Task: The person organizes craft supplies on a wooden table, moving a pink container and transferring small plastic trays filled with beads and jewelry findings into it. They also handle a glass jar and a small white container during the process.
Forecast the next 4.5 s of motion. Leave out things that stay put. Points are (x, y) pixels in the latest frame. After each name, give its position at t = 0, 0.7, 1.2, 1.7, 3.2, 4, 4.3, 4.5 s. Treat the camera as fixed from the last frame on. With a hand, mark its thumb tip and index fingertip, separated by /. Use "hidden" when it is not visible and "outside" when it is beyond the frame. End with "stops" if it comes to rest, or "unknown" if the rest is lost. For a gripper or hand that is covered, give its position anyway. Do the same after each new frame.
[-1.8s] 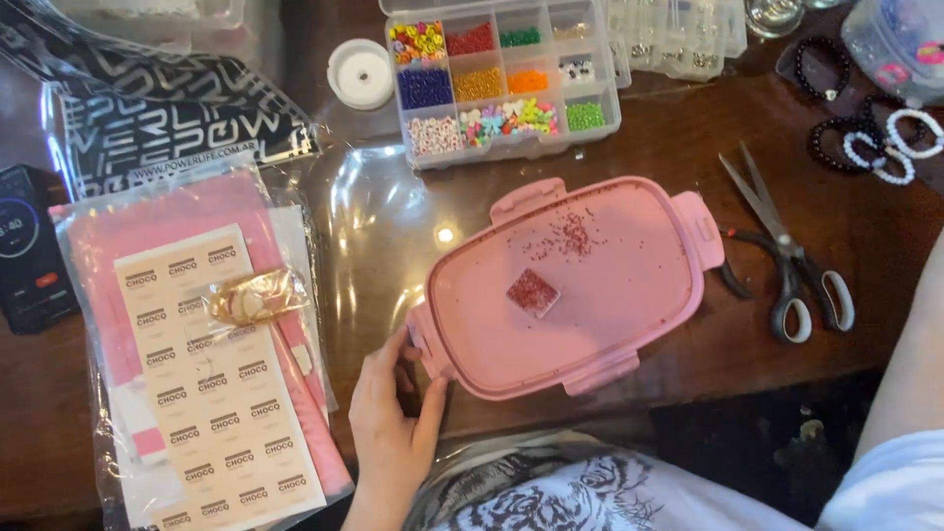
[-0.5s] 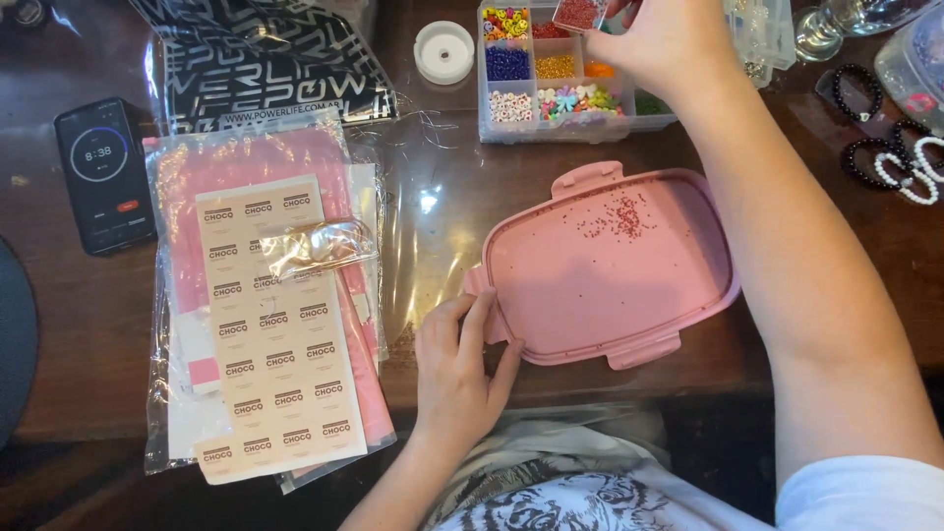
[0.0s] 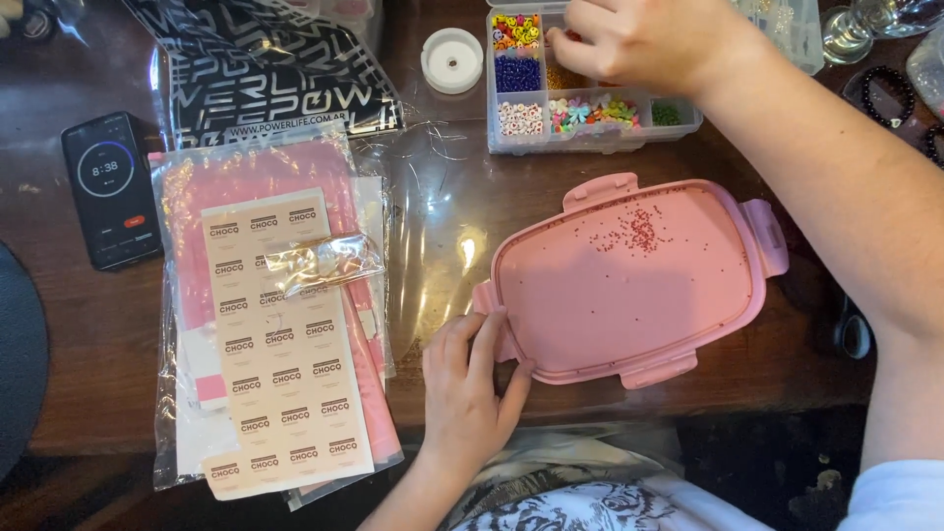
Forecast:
pink plastic container lid: (627, 280) (627, 280) (626, 278) (662, 274) (676, 268) (684, 267) stops
small clear square tray: (687, 82) (811, 170) (798, 202) hidden hidden hidden hidden hidden
left hand: (526, 360)/(500, 314) (518, 343)/(501, 290) stops
right hand: (596, 24)/(573, 35) (805, 191)/(831, 170) (758, 236)/(771, 231) (834, 216)/(849, 213) (844, 212)/(865, 203) (885, 226)/(898, 187) (869, 232)/(904, 188) (856, 250)/(912, 191)

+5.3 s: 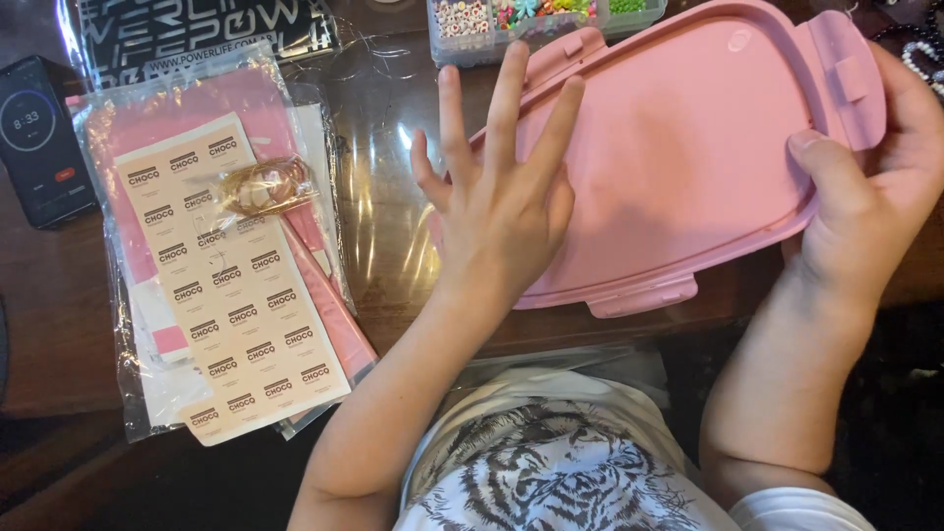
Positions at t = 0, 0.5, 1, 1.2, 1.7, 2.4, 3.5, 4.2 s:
pink plastic container lid: (637, 162) (642, 162) (638, 159) (636, 160) (628, 165) (678, 144) (678, 152) (678, 153)
left hand: (541, 181)/(570, 90) (563, 151)/(569, 69) (452, 210)/(456, 135) (440, 222)/(431, 141) (429, 238)/(414, 173) (449, 256)/(430, 202) (463, 242)/(461, 245) (456, 203)/(470, 189)
right hand: (796, 145)/(862, 45) (795, 143)/(853, 47) (793, 144)/(850, 45) (791, 144)/(844, 43) (783, 143)/(847, 38) (832, 154)/(883, 106) (832, 159)/(825, 116) (831, 161)/(826, 121)

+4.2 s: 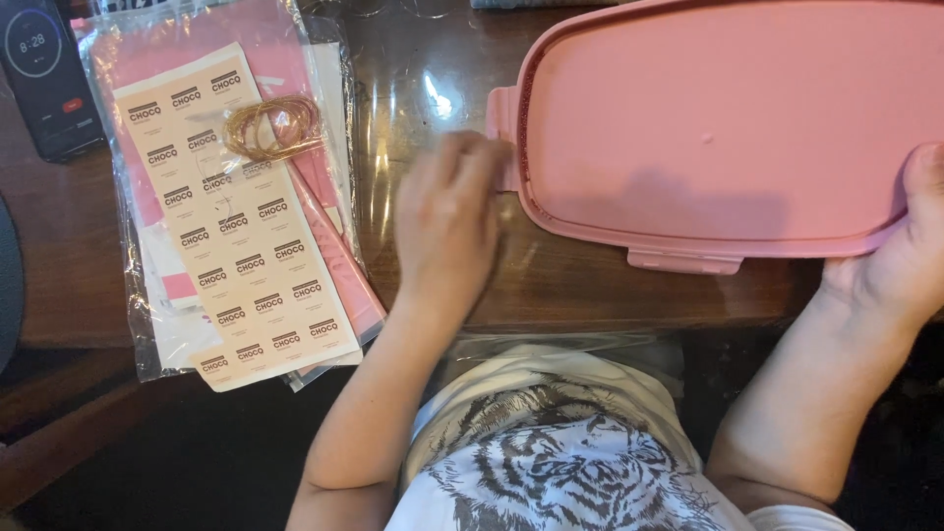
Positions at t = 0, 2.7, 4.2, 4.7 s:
pink plastic container lid: (737, 127) (687, 156) (703, 161) (703, 163)
left hand: (481, 166)/(498, 152) (520, 130)/(505, 124) (463, 58)/(451, 53) (460, 51)/(440, 56)
right hand: (924, 150)/(924, 100) (847, 169)/(827, 131) (859, 185)/(847, 138) (861, 186)/(840, 138)

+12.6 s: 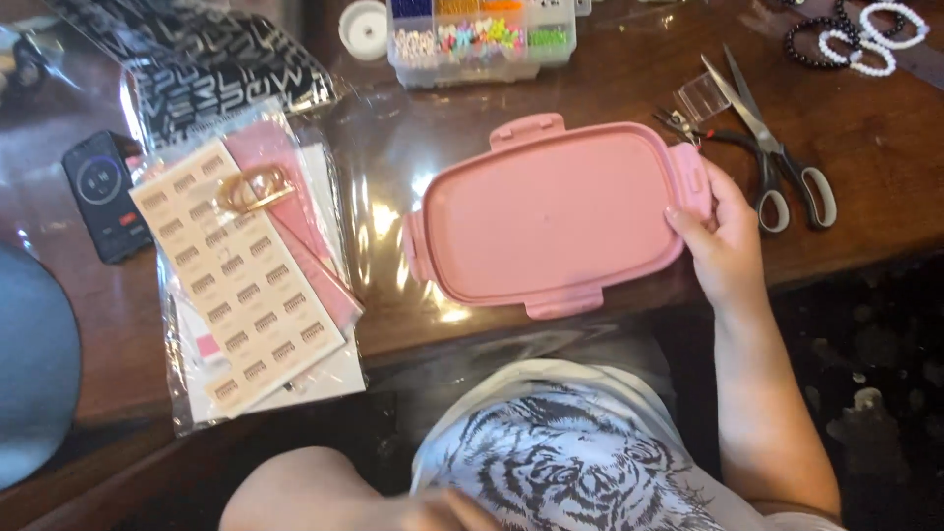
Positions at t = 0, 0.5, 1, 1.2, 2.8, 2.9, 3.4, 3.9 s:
black printed plastic bag: (214, 66) (214, 66) (214, 66) (214, 66) (209, 83) (183, 83) (228, 70) (228, 70)
right hand: (668, 205)/(694, 154) (692, 213)/(697, 172) (696, 131)/(682, 118) (589, 81)/(589, 32) (564, 247)/(551, 214) (563, 246)/(551, 213) (572, 243)/(558, 211) (572, 238)/(556, 207)

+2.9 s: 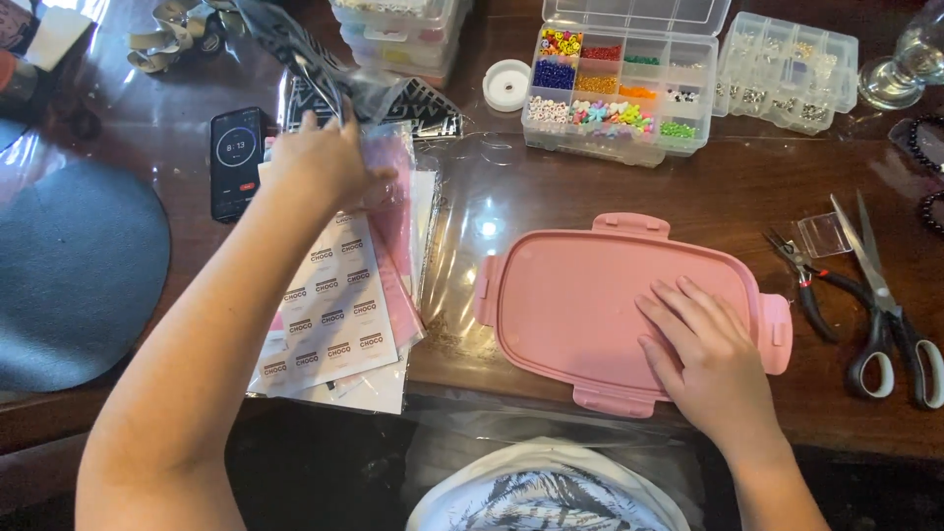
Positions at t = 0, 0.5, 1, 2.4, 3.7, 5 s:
clear box of letter beads: (395, 12) (395, 12) hidden hidden (608, 299) (594, 278)
black printed plastic bag: (351, 91) (389, 90) (389, 90) (389, 90) (389, 90) hidden
right hand: (646, 336)/(642, 301) (655, 337)/(650, 301) (656, 331)/(649, 297) (664, 316)/(652, 290) (660, 336)/(637, 339) (606, 311)/(607, 307)

